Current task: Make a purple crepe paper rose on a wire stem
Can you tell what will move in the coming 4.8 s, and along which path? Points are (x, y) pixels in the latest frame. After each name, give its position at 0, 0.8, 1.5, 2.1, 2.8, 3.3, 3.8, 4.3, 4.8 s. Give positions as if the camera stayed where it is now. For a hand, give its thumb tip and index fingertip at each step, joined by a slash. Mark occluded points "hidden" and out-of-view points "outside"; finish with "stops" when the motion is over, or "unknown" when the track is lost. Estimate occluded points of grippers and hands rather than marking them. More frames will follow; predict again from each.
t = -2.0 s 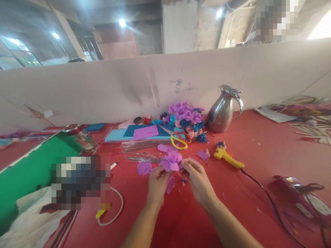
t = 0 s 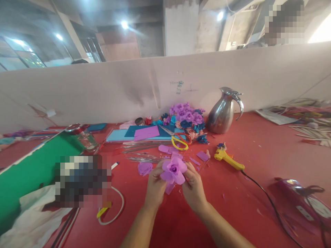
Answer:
purple crepe paper rose: (174, 169) (170, 165) (170, 165) (167, 160) (169, 159) (172, 168) (174, 171) (165, 163) (167, 159)
left hand: (175, 173)/(175, 176) (173, 170)/(175, 172) (172, 169)/(174, 170) (169, 165)/(170, 165) (172, 167)/(173, 168) (174, 173)/(174, 165) (169, 173)/(175, 173) (161, 167)/(165, 167) (163, 164)/(166, 163)
right hand: (179, 173)/(169, 172) (181, 167)/(179, 170) (180, 168)/(181, 177) (171, 172)/(169, 169) (176, 172)/(172, 169) (177, 174)/(172, 171) (172, 175)/(171, 172) (175, 166)/(175, 169) (176, 161)/(174, 161)

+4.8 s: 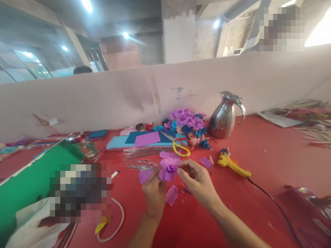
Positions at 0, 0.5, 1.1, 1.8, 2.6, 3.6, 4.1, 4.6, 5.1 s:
purple crepe paper rose: (169, 168) (172, 170) (170, 170) (168, 171) (171, 173) (174, 172) (176, 175) (176, 175) (178, 177)
left hand: (165, 173)/(169, 172) (167, 175)/(171, 176) (168, 173)/(171, 176) (166, 175)/(169, 182) (171, 174)/(172, 183) (168, 174)/(174, 176) (169, 177)/(177, 180) (172, 176)/(177, 183) (172, 179)/(177, 189)
right hand: (179, 170)/(177, 170) (181, 170)/(178, 172) (177, 172)/(178, 172) (175, 177)/(177, 182) (180, 174)/(181, 179) (183, 175)/(179, 175) (184, 172)/(178, 174) (186, 173)/(179, 173) (183, 174)/(181, 181)

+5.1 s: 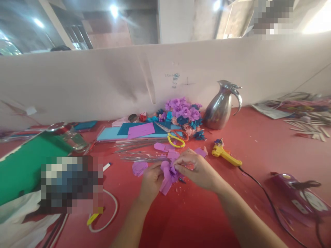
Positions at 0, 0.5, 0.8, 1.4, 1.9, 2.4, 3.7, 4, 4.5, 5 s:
purple crepe paper rose: (172, 169) (173, 171) (173, 171) (174, 174) (170, 167) (168, 167) (162, 166) (166, 170) stops
left hand: (165, 170)/(170, 180) (164, 171)/(172, 179) (163, 172)/(172, 180) (168, 171)/(175, 179) (162, 168)/(172, 173) (162, 168)/(170, 172) (162, 164)/(164, 174) (166, 169)/(164, 181) stops
right hand: (176, 165)/(174, 172) (177, 165)/(176, 172) (178, 164)/(177, 172) (176, 169)/(177, 176) (175, 165)/(177, 167) (173, 170)/(174, 171) (172, 163)/(172, 167) (176, 158)/(175, 164) (176, 159)/(175, 161) (175, 161)/(174, 159)

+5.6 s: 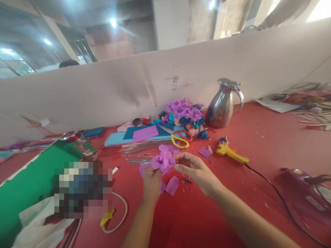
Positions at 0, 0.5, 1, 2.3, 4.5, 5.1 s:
left hand: (166, 165)/(168, 163) (167, 167)/(168, 173) (166, 166)/(167, 174) (163, 168)/(165, 168) (164, 166)/(166, 169) (165, 160)/(166, 164)
right hand: (175, 165)/(175, 162) (173, 166)/(173, 174) (176, 160)/(177, 178) (167, 173)/(172, 181) (176, 166)/(177, 172) (171, 176)/(167, 173)

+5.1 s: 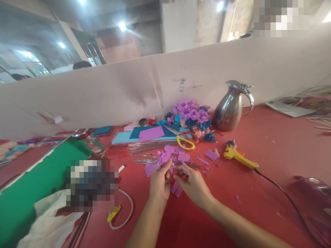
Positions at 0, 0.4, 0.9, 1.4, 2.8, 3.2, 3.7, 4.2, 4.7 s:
purple crepe paper rose: (166, 161) (166, 158) (167, 159) (174, 159) (184, 171) (179, 168) (166, 158) stops
purple crepe paper petal: (177, 189) (177, 189) (177, 189) (177, 189) (177, 189) (177, 189) (177, 189) (177, 189) (180, 198)
left hand: (173, 160)/(173, 164) (174, 161)/(174, 160) (174, 161)/(174, 160) (176, 164)/(177, 167) (183, 175)/(185, 174) (182, 171)/(182, 168) (168, 159)/(168, 160) (165, 158)/(165, 159) (165, 160)/(164, 159)
right hand: (177, 177)/(173, 173) (178, 172)/(175, 175) (177, 172)/(175, 175) (186, 163)/(181, 160) (183, 177)/(186, 181) (182, 174)/(182, 175) (181, 166)/(180, 169) (184, 181)/(181, 182) (180, 188)/(177, 187)

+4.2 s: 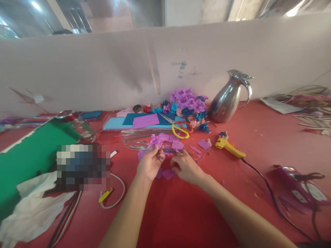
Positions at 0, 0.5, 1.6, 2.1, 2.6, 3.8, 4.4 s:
purple crepe paper rose: (156, 145) (157, 145) (164, 144) (170, 149) (173, 153) stops
purple crepe paper petal: (169, 174) (170, 182) (180, 149) (177, 146) hidden hidden hidden
yellow hot glue gun: (229, 147) (229, 147) (229, 147) (224, 143) (230, 146) (198, 175) (201, 174)
left hand: (158, 146)/(157, 146) (158, 147)/(157, 147) (163, 151)/(166, 144) (167, 155)/(169, 145) (170, 158)/(173, 153) (170, 160)/(172, 156) (171, 160)/(172, 156)
right hand: (175, 168)/(172, 169) (170, 174)/(168, 173) (182, 150)/(186, 150) (217, 150)/(219, 140) (228, 156)/(226, 151) (197, 182)/(207, 191) (200, 180)/(212, 191)

